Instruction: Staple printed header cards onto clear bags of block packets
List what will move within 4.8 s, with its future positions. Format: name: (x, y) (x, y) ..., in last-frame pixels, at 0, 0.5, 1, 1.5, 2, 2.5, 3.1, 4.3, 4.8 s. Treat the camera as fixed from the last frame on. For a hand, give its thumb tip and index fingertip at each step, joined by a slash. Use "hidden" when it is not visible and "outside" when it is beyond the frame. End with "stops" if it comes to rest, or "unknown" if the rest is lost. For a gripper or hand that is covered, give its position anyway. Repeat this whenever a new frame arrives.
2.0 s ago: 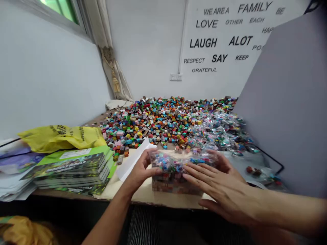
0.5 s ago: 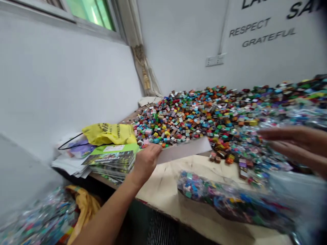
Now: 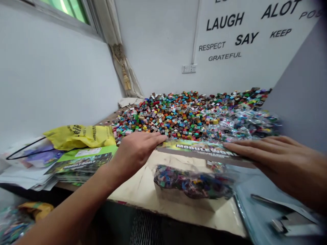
clear bag of colorful blocks: (193, 184) (193, 184) (193, 184) (193, 184) (193, 184) (183, 193) (176, 195) (187, 190) (184, 194)
printed Module World header card: (204, 150) (210, 180) (200, 184) (198, 176) (194, 176) (181, 177) (186, 174) (184, 170) (180, 175)
left hand: (158, 146)/(169, 141) (161, 189)/(161, 156) (155, 173)/(151, 159) (158, 168)/(149, 163) (157, 179)/(154, 167) (156, 178)/(152, 178) (158, 179)/(157, 181) (159, 177)/(157, 176) (145, 184)/(150, 175)
right hand: (255, 156)/(226, 146) (251, 195)/(255, 158) (234, 190)/(238, 175) (227, 182)/(231, 173) (224, 187)/(228, 175) (206, 172)/(208, 177) (178, 174)/(179, 172) (224, 173)/(219, 171) (195, 169)/(191, 168)

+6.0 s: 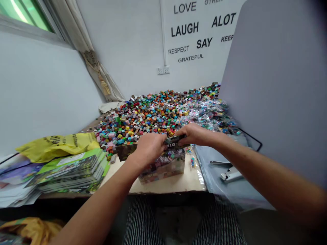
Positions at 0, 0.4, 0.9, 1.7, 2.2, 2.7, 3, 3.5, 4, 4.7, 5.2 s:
clear bag of colorful blocks: (163, 165) (165, 163) (166, 160) (165, 161) (170, 161) (168, 159) (166, 160) (166, 164) stops
printed Module World header card: (156, 146) (151, 144) (152, 145) (148, 149) (149, 150) (148, 149) (153, 148) stops
gray metal plier stapler: (230, 172) (230, 172) (230, 172) (234, 161) (230, 161) (222, 154) (229, 127) (186, 109) (187, 108) (184, 121) (182, 120)
left hand: (163, 147)/(161, 147) (169, 144)/(167, 143) (167, 144)/(164, 145) (169, 144)/(169, 144) (169, 145)/(169, 146) (168, 145)/(168, 144) (169, 145)/(171, 144) (169, 146)/(170, 145) stops
right hand: (181, 146)/(179, 145) (182, 143)/(178, 141) (259, 173)/(243, 158) (271, 162)/(257, 155) (258, 161)/(243, 157) (238, 168)/(226, 157) (239, 122)/(230, 114) (187, 100)/(183, 97) (186, 103)/(183, 101) (175, 121)/(181, 123) (178, 118)/(178, 119)

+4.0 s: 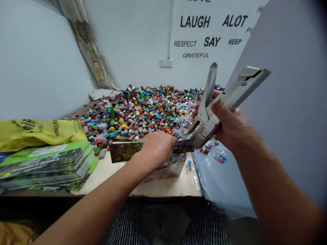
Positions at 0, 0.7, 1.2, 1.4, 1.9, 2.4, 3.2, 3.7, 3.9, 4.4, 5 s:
clear bag of colorful blocks: (166, 169) (167, 169) (166, 169) (167, 169) (167, 169) (164, 169) (167, 169) (165, 171) (163, 171) (153, 174) (143, 178)
printed Module World header card: (153, 149) (152, 150) (152, 150) (151, 150) (149, 151) (148, 151) (148, 151) (149, 151) (149, 152) (151, 151) (144, 155)
gray metal plier stapler: (222, 108) (204, 124) (202, 122) (201, 120) (192, 119) (197, 124) (194, 120) (197, 124) (234, 118) (236, 109) (113, 125)
left hand: (170, 147)/(170, 147) (170, 147)/(170, 147) (171, 146)/(170, 147) (171, 147)/(170, 147) (169, 147)/(169, 147) (166, 145)/(169, 146) (168, 146)/(169, 148) (168, 146)/(169, 147) (169, 146)/(170, 147) (141, 154)/(146, 152) (120, 165)/(124, 157)
right hand: (213, 101)/(200, 98) (190, 121)/(192, 124) (195, 119)/(188, 118) (189, 119)/(188, 119) (184, 114)/(183, 122) (190, 121)/(182, 122) (184, 108)/(185, 114) (185, 117)/(184, 112) (235, 103)/(223, 90) (233, 90)/(219, 74) (125, 101)/(123, 86)

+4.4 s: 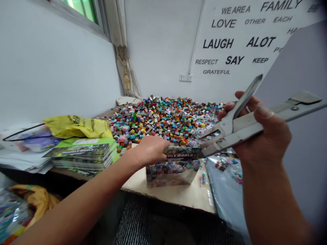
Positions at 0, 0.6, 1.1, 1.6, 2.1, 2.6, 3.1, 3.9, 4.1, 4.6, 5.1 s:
clear bag of colorful blocks: (171, 174) (163, 175) (155, 177) (150, 179) (150, 177) (164, 174) (168, 173) (168, 172) (170, 171) (160, 167) (167, 169)
printed Module World header card: (171, 153) (166, 155) (158, 157) (159, 158) (160, 155) (166, 155) (168, 152) (166, 154) (167, 153) (160, 148) (168, 150)
gray metal plier stapler: (250, 124) (150, 127) (108, 140) (111, 143) (101, 141) (198, 121) (167, 132) (168, 132) (169, 131) (166, 127) (236, 178)
left hand: (162, 155)/(166, 153) (145, 160)/(147, 155) (141, 160)/(143, 159) (139, 162)/(138, 164) (138, 160)/(136, 165) (163, 154)/(160, 146) (164, 150)/(163, 151) (164, 151)/(164, 152) (164, 151)/(164, 152) (150, 148)/(150, 132) (149, 161)/(145, 147)
right hand: (252, 111)/(241, 97) (169, 111)/(167, 101) (131, 125)/(142, 114) (131, 131)/(141, 127) (124, 132)/(134, 123) (207, 98)/(207, 84) (168, 122)/(173, 113) (170, 126)/(175, 116) (170, 124)/(177, 120) (164, 122)/(169, 121) (228, 191)/(225, 170)

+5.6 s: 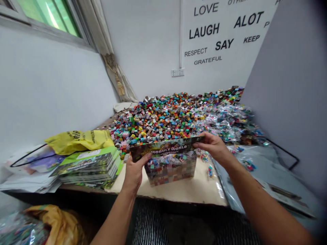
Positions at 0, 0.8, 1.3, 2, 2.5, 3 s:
clear bag of colorful blocks: (171, 168) (177, 179) (178, 182) (184, 184) (178, 198) (165, 170)
printed Module World header card: (168, 148) (169, 141) (173, 147) (189, 169) (175, 163) (164, 145)
left hand: (152, 153)/(149, 148) (154, 160)/(155, 156) (157, 169)/(157, 164) (155, 185)/(153, 170) (156, 175)/(157, 168) (147, 152)/(147, 148)
right hand: (192, 143)/(195, 140) (192, 166)/(189, 156) (196, 173)/(193, 163) (201, 173)/(203, 162) (194, 153)/(197, 150) (176, 139)/(178, 137)

